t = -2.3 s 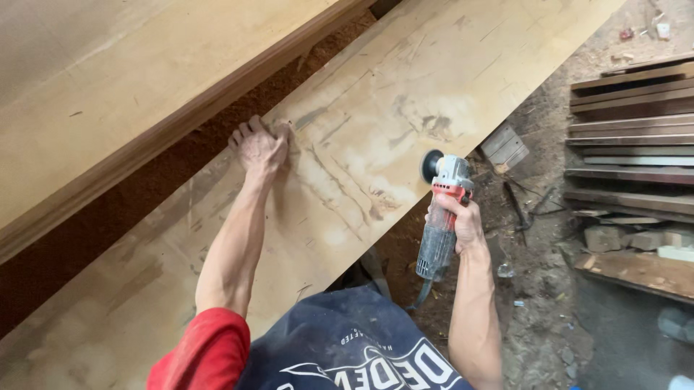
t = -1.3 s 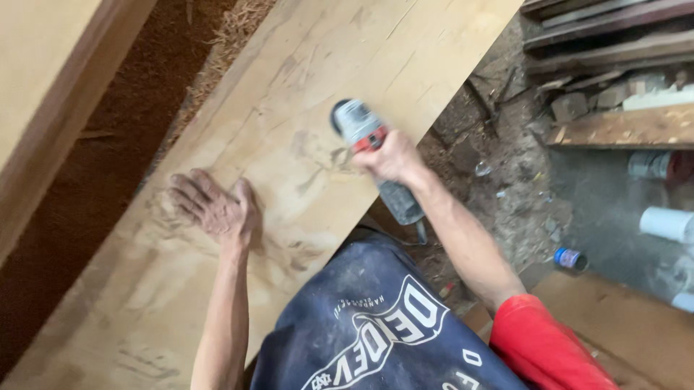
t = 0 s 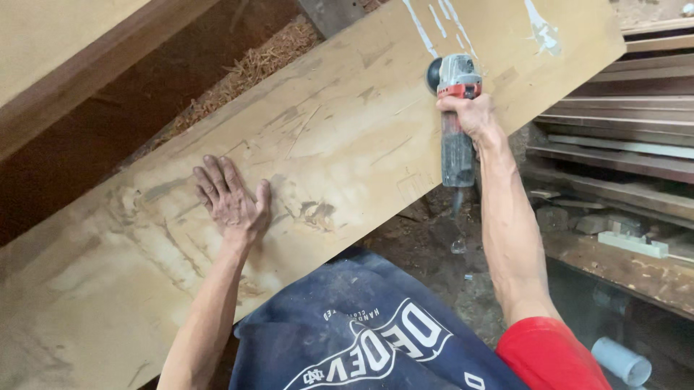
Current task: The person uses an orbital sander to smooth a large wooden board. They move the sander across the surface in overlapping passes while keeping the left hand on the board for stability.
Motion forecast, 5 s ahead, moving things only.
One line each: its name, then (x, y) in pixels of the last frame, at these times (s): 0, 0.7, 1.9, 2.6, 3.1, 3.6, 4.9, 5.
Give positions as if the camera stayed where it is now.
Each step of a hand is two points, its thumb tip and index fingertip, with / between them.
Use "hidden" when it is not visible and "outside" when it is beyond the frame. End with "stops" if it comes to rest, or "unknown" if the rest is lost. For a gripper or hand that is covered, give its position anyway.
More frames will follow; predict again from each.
grey and red power sander: (457, 117) (299, 135) (260, 169) (404, 114) (360, 168) (359, 164) (257, 169) (225, 183)
left hand: (265, 184)/(221, 156) (259, 178)/(207, 160) (243, 179)/(198, 171) (249, 174)/(211, 160) (260, 173)/(228, 154) (207, 237)/(162, 221) (222, 215)/(171, 196) (225, 217)/(174, 194)
right hand: (440, 102)/(440, 95) (273, 139)/(284, 123) (234, 179)/(243, 164) (386, 102)/(392, 94) (335, 163)/(345, 151) (343, 152)/(347, 146) (232, 169)/(239, 154) (201, 188)/(213, 171)

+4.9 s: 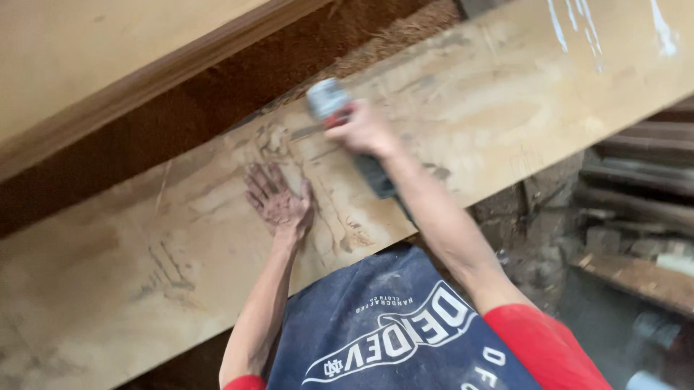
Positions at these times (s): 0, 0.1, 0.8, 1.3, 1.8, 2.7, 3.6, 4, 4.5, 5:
grey and red power sander: (349, 135) (322, 146) (462, 112) (381, 171) (362, 151) (345, 168) (329, 165) (308, 186) (510, 185) (469, 203)
left hand: (307, 182)/(268, 160) (309, 184)/(269, 160) (312, 183)/(278, 152) (307, 178)/(282, 154) (272, 205)/(232, 189) (283, 200)/(239, 184) (287, 201)/(246, 183) (287, 203)/(250, 185) (288, 205)/(245, 189) (378, 189)/(350, 156)
right hand: (330, 133)/(335, 122) (305, 147)/(312, 136) (447, 98)/(453, 97) (367, 167)/(378, 165) (338, 149)/(342, 134) (327, 167)/(332, 154) (306, 166)/(314, 148) (284, 191)/(300, 161) (495, 175)/(495, 169) (457, 202)/(467, 187)

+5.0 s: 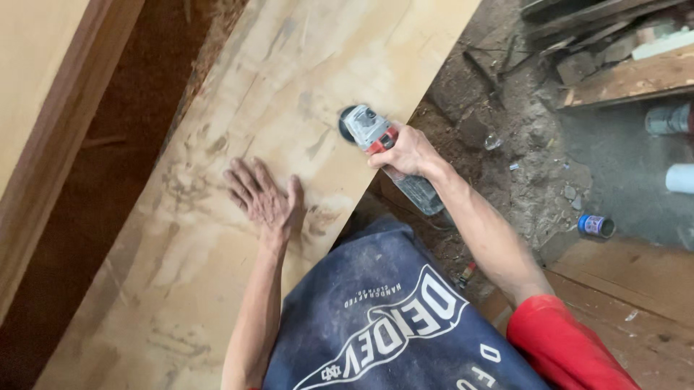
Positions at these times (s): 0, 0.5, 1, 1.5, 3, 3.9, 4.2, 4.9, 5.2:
grey and red power sander: (388, 157) (407, 143) (439, 74) (421, 95) (405, 72) (404, 86) (397, 88) (414, 94) (409, 94)
left hand: (294, 180)/(252, 159) (297, 164)/(251, 145) (305, 156)/(257, 143) (299, 150)/(252, 134) (276, 123)/(225, 117) (278, 122)/(230, 117) (279, 120)/(231, 114) (278, 121)/(236, 113) (278, 120)/(238, 112)
right hand: (374, 164)/(384, 139) (387, 149)/(401, 120) (412, 70)/(412, 65) (404, 89)/(407, 75) (387, 78)/(388, 69) (387, 102)/(389, 83) (380, 102)/(381, 81) (393, 109)/(399, 81) (395, 109)/(399, 81)

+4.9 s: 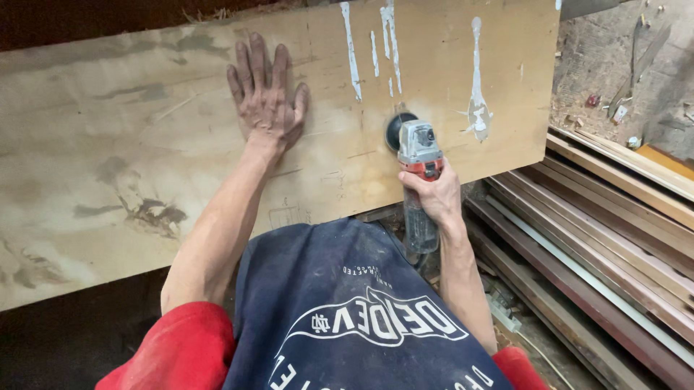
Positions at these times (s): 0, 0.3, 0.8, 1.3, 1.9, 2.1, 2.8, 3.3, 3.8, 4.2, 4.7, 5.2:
grey and red power sander: (419, 180) (414, 176) (421, 158) (414, 120) (396, 102) (399, 97) (410, 73) (403, 65) (378, 69) (379, 76) (341, 65) (375, 87)
left hand: (304, 90)/(281, 45) (304, 90)/(283, 46) (304, 90)/(282, 44) (303, 90)/(281, 47) (302, 88)/(278, 44) (301, 88)/(278, 42) (304, 88)/(282, 41) (306, 94)/(284, 49) (306, 95)/(270, 48) (305, 92)/(271, 48) (296, 89)/(266, 46) (301, 87)/(271, 51)
right hand: (398, 174)/(415, 161) (399, 175)/(415, 161) (398, 149)/(411, 140) (401, 106)/(407, 105) (386, 85)/(393, 87) (379, 78)/(386, 79) (393, 58)/(399, 62) (385, 48)/(391, 51) (357, 54)/(365, 56) (347, 63)/(358, 63) (324, 50)/(337, 49) (350, 73)/(358, 67)

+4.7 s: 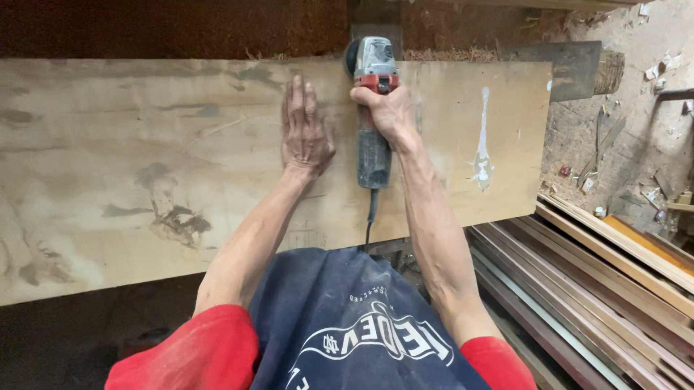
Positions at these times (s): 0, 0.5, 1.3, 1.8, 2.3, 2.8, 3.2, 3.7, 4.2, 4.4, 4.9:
grey and red power sander: (373, 108) (402, 130) (412, 145) (410, 156) (409, 168) (395, 170) (438, 165) (446, 211) (419, 220) (390, 218) (446, 238)
long pale wooden board with white paint streaks: (211, 171) (211, 171) (211, 171) (211, 171) (211, 171) (211, 171) (211, 171) (211, 171) (211, 171) (211, 171) (243, 159)
left hand: (327, 122)/(309, 84) (331, 121)/(310, 88) (325, 122)/(308, 91) (325, 120)/(308, 89) (326, 118)/(311, 87) (328, 120)/(312, 89) (330, 117)/(312, 84) (338, 113)/(320, 75) (351, 117)/(336, 77) (358, 117)/(343, 77) (360, 93)/(343, 61)
right hand: (361, 94)/(370, 94) (382, 116)/(388, 112) (393, 136)/(398, 136) (395, 148)/(399, 146) (391, 161)/(396, 163) (382, 158)/(390, 156) (430, 151)/(429, 151) (437, 195)/(435, 193) (410, 209)/(411, 202) (388, 209)/(399, 199) (447, 224)/(446, 217)

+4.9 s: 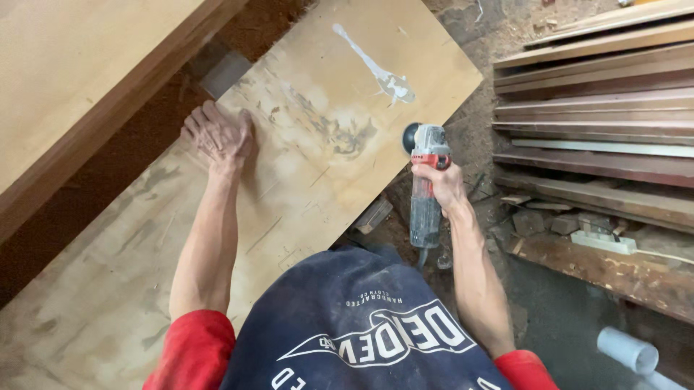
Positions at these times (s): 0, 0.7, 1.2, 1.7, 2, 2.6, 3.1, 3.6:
grey and red power sander: (426, 181) (400, 168) (394, 155) (406, 151) (405, 150) (404, 158) (402, 162) (392, 178)
long pale wooden board with white paint streaks: (190, 244) (202, 221) (190, 242) stops
left hand: (246, 116)/(211, 103) (247, 121)/(213, 104) (282, 140)/(238, 116) (289, 142)/(248, 116) (287, 141)/(249, 118) stops
right hand: (416, 168)/(416, 159) (383, 170)/(405, 144) (378, 154)/(383, 144) (383, 154)/(389, 152) (383, 152)/(387, 149) (381, 161)/(386, 156) (386, 168)/(387, 164) (379, 177)/(390, 159)

